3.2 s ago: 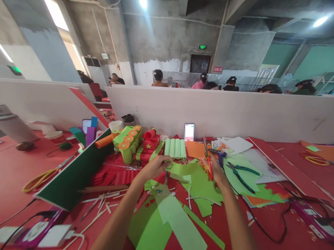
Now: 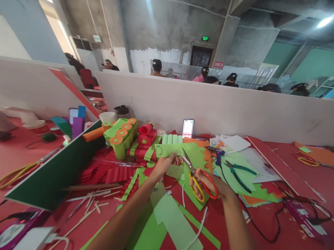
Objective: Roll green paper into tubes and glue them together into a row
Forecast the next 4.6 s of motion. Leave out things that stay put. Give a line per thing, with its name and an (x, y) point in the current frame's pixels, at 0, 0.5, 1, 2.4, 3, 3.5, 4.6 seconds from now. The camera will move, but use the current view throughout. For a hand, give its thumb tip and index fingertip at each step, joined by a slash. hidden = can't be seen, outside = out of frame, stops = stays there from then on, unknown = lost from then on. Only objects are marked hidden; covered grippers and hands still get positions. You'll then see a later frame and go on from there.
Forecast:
scissors with orange and yellow handles: (195, 175) (191, 172) (191, 171) (191, 170) (191, 168) (193, 168) (209, 157)
large green paper sheet with jagged edges: (194, 165) (196, 165) (196, 165) (197, 164) (197, 163) (195, 182) (190, 173)
small green paper piece with a drawn circle: hidden hidden hidden hidden hidden (171, 152) (177, 162)
left hand: (176, 153)/(176, 163) (177, 153)/(177, 162) (178, 153)/(177, 163) (179, 152)/(178, 163) (181, 152)/(177, 165) (182, 155)/(179, 167) (176, 163)/(177, 161)
right hand: (199, 170)/(192, 183) (192, 167)/(187, 180) (189, 166)/(188, 180) (192, 166)/(186, 177) (192, 164)/(188, 177) (191, 163)/(190, 177) (210, 154)/(203, 163)

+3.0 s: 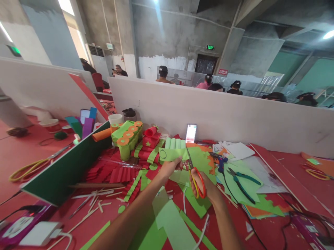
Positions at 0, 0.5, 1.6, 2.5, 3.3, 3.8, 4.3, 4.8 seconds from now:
scissors with orange and yellow handles: (194, 173) (195, 173) (212, 163) (233, 167) (212, 164) (207, 169) (198, 170) (186, 175)
large green paper sheet with jagged edges: (199, 168) (197, 187) (193, 179) (201, 187) (202, 193) (203, 200) (198, 199) (198, 199)
small green paper piece with a drawn circle: hidden (174, 156) (179, 166) (187, 166) (191, 167) (189, 176) (169, 147) (163, 145)
left hand: (184, 157)/(180, 169) (185, 160)/(182, 171) (179, 168)/(180, 165) (193, 177)/(192, 175) (183, 162)/(182, 161) (179, 178)/(175, 179) (177, 160)/(175, 156) (175, 157)/(173, 158)
right hand: (194, 169)/(190, 182) (194, 168)/(192, 182) (213, 160)/(206, 169) (227, 167)/(221, 170) (201, 170)/(207, 169) (200, 172)/(204, 171) (194, 173)/(195, 174) (181, 178)/(186, 185)

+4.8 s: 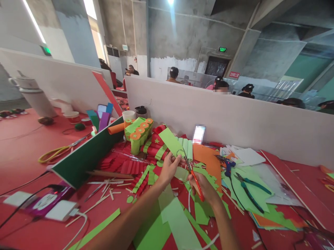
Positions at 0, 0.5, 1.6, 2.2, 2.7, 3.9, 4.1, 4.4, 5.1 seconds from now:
small green paper piece with a drawn circle: (172, 142) (174, 147) (174, 146) (174, 145) (176, 146) (181, 147) (183, 147) (183, 147) (189, 151)
left hand: (183, 155)/(181, 156) (183, 156)/(181, 158) (184, 157)/(181, 158) (183, 155)/(182, 159) (183, 155)/(182, 160) (183, 158)/(181, 164) (183, 158)/(181, 163) stops

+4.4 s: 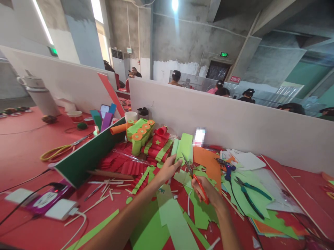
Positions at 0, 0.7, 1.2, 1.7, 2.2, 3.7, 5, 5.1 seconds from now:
small green paper piece with a drawn circle: (184, 149) (190, 153) (191, 154) (191, 157) (192, 161) (190, 166) (181, 163) (180, 163)

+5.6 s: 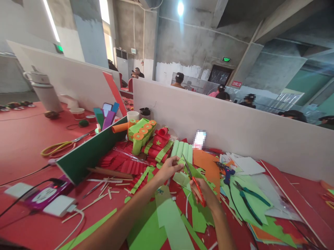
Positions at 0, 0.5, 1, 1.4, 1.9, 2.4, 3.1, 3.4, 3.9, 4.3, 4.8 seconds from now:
left hand: (186, 164)/(181, 164) (185, 165)/(182, 169) (184, 166)/(182, 169) (185, 163)/(181, 167) (184, 164)/(181, 169) (184, 164)/(181, 168) (181, 159)/(181, 162) (186, 164)/(182, 165) (185, 163)/(181, 168) (185, 165)/(181, 168) (183, 160)/(177, 161)

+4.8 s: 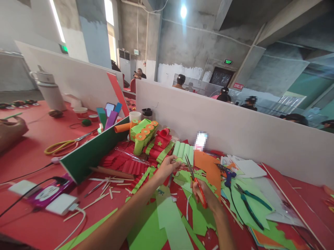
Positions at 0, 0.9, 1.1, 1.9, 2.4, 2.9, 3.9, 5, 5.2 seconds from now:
right hand: (192, 182)/(196, 193) (186, 183)/(192, 192) stops

